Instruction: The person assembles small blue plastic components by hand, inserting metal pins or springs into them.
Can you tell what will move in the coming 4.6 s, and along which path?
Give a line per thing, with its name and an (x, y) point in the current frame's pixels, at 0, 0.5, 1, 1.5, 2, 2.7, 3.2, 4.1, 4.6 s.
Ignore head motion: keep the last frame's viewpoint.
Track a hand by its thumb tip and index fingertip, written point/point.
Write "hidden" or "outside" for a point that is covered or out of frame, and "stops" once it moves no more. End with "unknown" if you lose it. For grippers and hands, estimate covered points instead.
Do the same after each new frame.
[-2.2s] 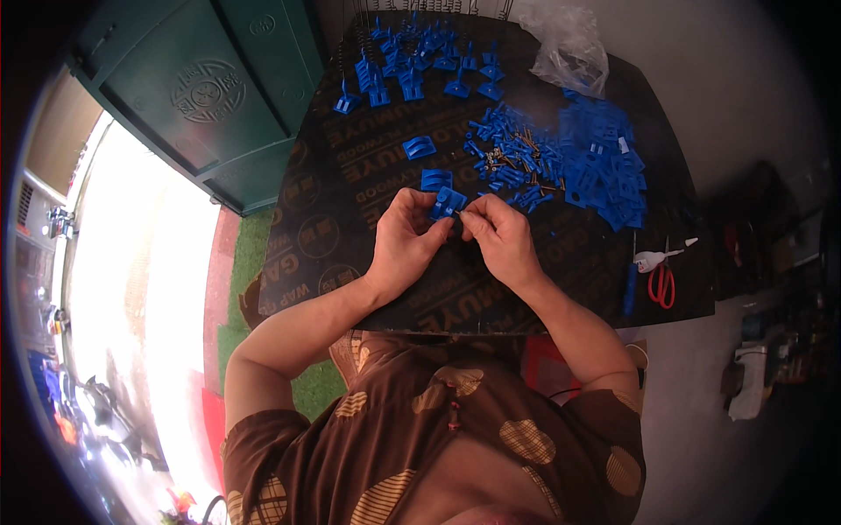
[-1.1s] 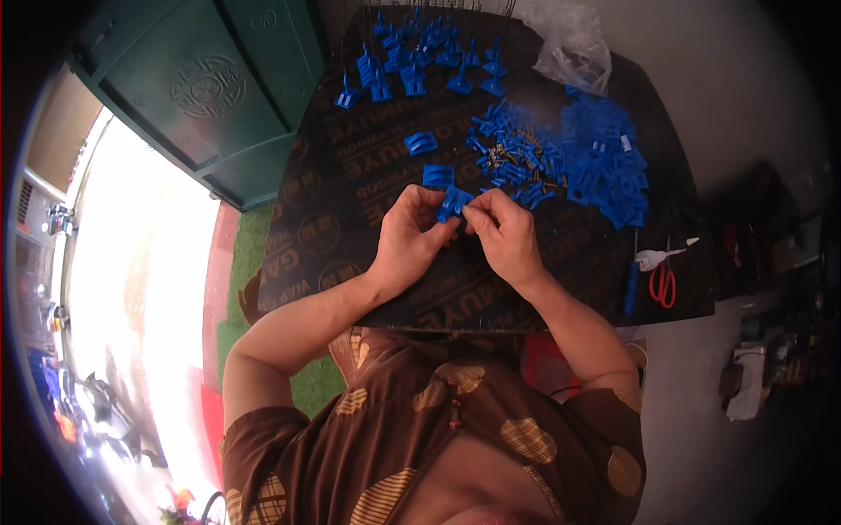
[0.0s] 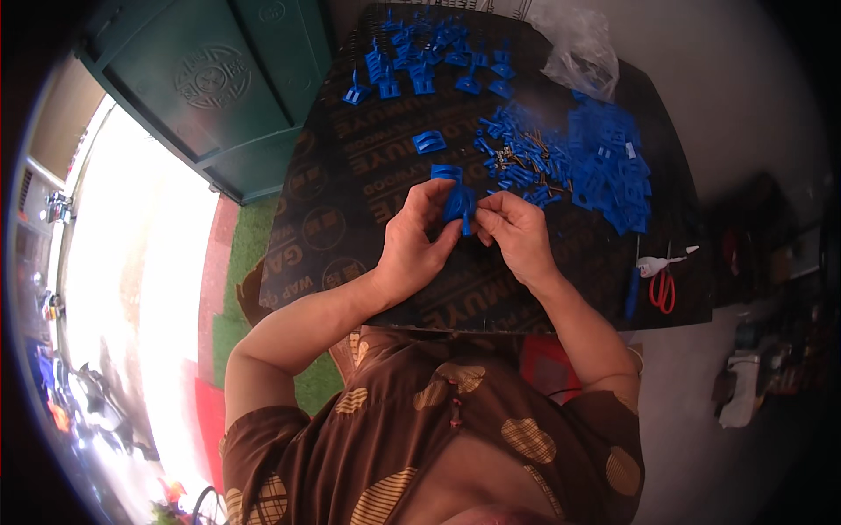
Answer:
blue plastic base with stem: (460, 205) (463, 211) (459, 208) (453, 203) (451, 205) (454, 217) stops
left hand: (458, 224)/(445, 181) (453, 228)/(455, 186) (453, 221)/(450, 181) (452, 218)/(444, 181) (456, 217)/(452, 189) (450, 201)/(450, 200) (436, 190)/(448, 197) (447, 198)/(450, 201) (451, 206)/(450, 204)

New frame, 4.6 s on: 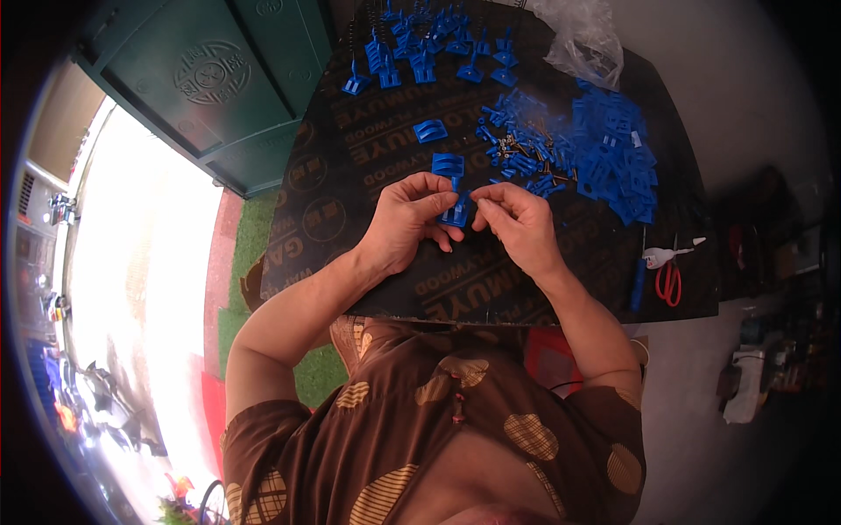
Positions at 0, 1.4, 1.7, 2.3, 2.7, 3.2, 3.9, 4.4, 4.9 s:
blue plastic base with stem: (455, 211) (451, 204) (448, 200) (448, 194) (443, 193) (484, 240) (514, 255) stops
left hand: (453, 195)/(452, 193) (439, 180)/(447, 186) (441, 181)/(445, 183) (434, 171)/(444, 178) (427, 166)/(437, 175) (476, 209)/(488, 219) (512, 244)/(519, 238) (514, 254)/(517, 234) (487, 209)/(496, 197)
right hand: (482, 203)/(474, 198) (486, 198)/(479, 195) (503, 181)/(496, 181) (546, 157)/(543, 151) (583, 165)/(582, 161) (513, 216)/(509, 208) (528, 231)/(527, 227) (526, 236)/(528, 231) (520, 243)/(526, 237)

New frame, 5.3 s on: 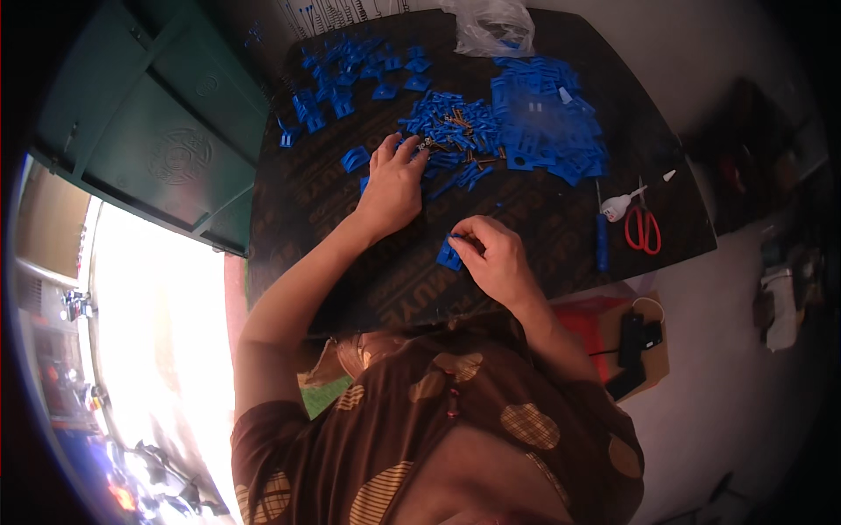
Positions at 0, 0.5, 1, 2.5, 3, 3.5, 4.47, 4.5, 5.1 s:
left hand: (410, 179)/(426, 153) (416, 174)/(429, 153) (403, 141)/(406, 137) (419, 141)/(415, 133) (417, 140)/(415, 132) (417, 144)/(412, 134) (415, 219)/(413, 217) (418, 221)/(415, 219) (429, 237)/(426, 235)

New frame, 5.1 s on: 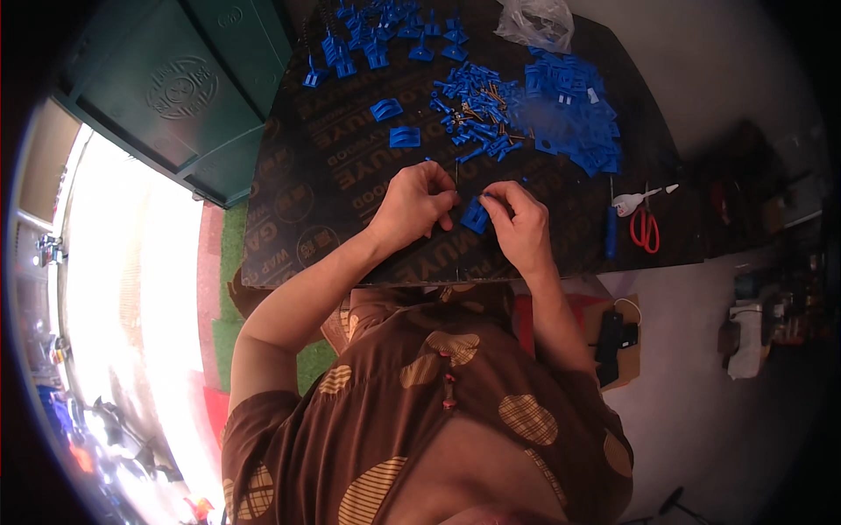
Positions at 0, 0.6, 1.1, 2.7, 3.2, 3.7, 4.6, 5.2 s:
left hand: (453, 199)/(449, 196) (453, 195)/(450, 193) (457, 194)/(451, 193) (457, 195)/(458, 195) (456, 194)/(458, 198) (458, 192)/(458, 198) (459, 194)/(460, 195) (462, 216)/(456, 196)

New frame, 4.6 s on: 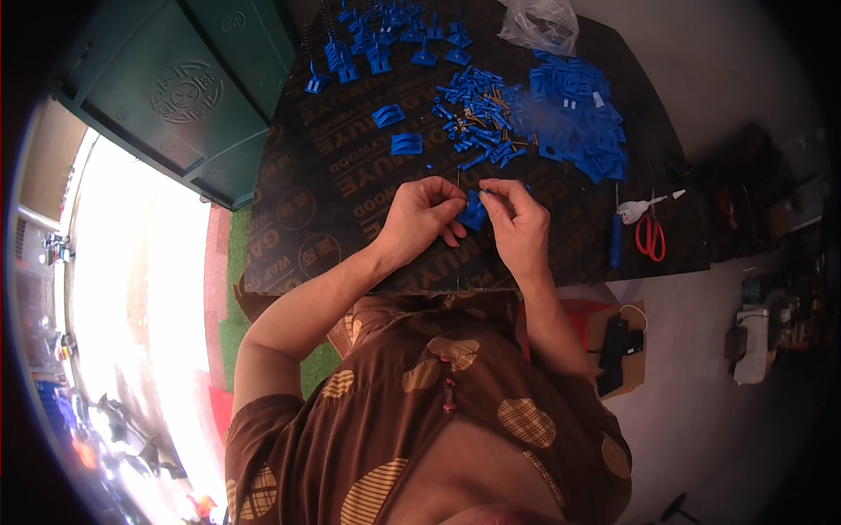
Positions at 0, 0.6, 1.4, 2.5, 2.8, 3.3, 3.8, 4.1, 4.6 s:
left hand: (462, 202)/(463, 202) (464, 224)/(458, 204) (400, 224)/(406, 216) (431, 304)/(428, 305) (431, 304)/(429, 306) (430, 300)/(427, 300) (438, 306)/(433, 308) (417, 332)/(413, 327) (411, 215)/(414, 222)
right hand: (484, 194)/(489, 184) (482, 193)/(487, 185) (478, 186)/(481, 184) (471, 182)/(476, 180) (471, 182)/(478, 178) (469, 183)/(478, 180) (473, 185)/(478, 185) stops

